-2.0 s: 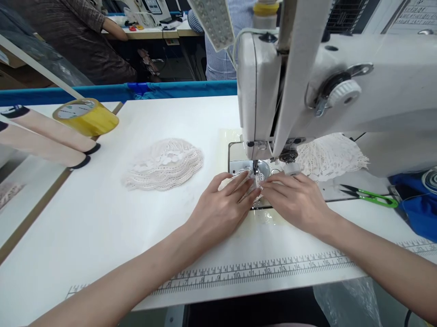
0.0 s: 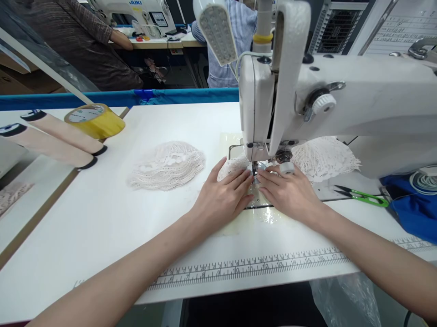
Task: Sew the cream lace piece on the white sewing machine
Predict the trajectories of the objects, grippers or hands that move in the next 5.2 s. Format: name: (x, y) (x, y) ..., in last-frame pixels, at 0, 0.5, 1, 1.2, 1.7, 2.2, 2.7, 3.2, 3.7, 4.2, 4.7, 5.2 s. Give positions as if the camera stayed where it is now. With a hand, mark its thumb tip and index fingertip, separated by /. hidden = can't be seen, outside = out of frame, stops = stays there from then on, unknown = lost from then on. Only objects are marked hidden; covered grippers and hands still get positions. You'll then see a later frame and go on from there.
cream lace piece: (244, 173) (247, 171) (248, 195) (252, 193) (258, 186) (258, 184) (259, 184) (261, 183) (260, 175) stops
left hand: (255, 194)/(258, 178) (250, 187)/(251, 175) (241, 183)/(252, 177) (238, 184)/(251, 180) (242, 189)/(257, 184) (243, 191)/(259, 185) (245, 193)/(259, 185) (246, 192)/(259, 184) (247, 191)/(256, 180) (247, 196)/(258, 187) (247, 193)/(259, 184) (245, 192)/(255, 183)
right hand: (262, 186)/(258, 176) (264, 185)/(257, 181) (259, 200)/(248, 199) (262, 197)/(251, 195) (261, 187)/(261, 178) (262, 187)/(258, 178) (262, 188)/(260, 178) (263, 187)/(260, 179) (264, 190)/(259, 187) (266, 195)/(260, 195) (264, 192)/(261, 190) (263, 195)/(259, 189)

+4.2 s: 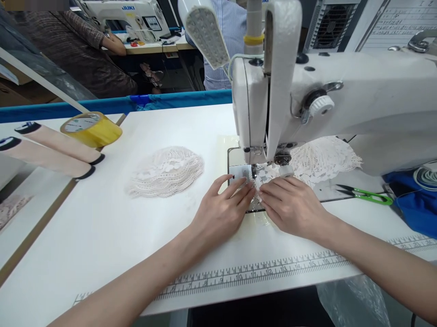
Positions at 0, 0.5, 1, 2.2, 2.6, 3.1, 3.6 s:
cream lace piece: (263, 179) (262, 178) (262, 177) (262, 172) (261, 174) (264, 194) (257, 226)
left hand: (247, 201)/(258, 191) (247, 197)/(259, 187) (245, 196)/(255, 186) (243, 187)/(252, 175) (243, 184)/(251, 172) (256, 200)/(260, 186) (262, 261)/(250, 247)
right hand: (266, 198)/(261, 198) (264, 196)/(261, 194) (263, 199)/(259, 193) (270, 191)/(259, 186) (270, 187)/(260, 179) (265, 199)/(258, 202) (252, 210)/(246, 214)

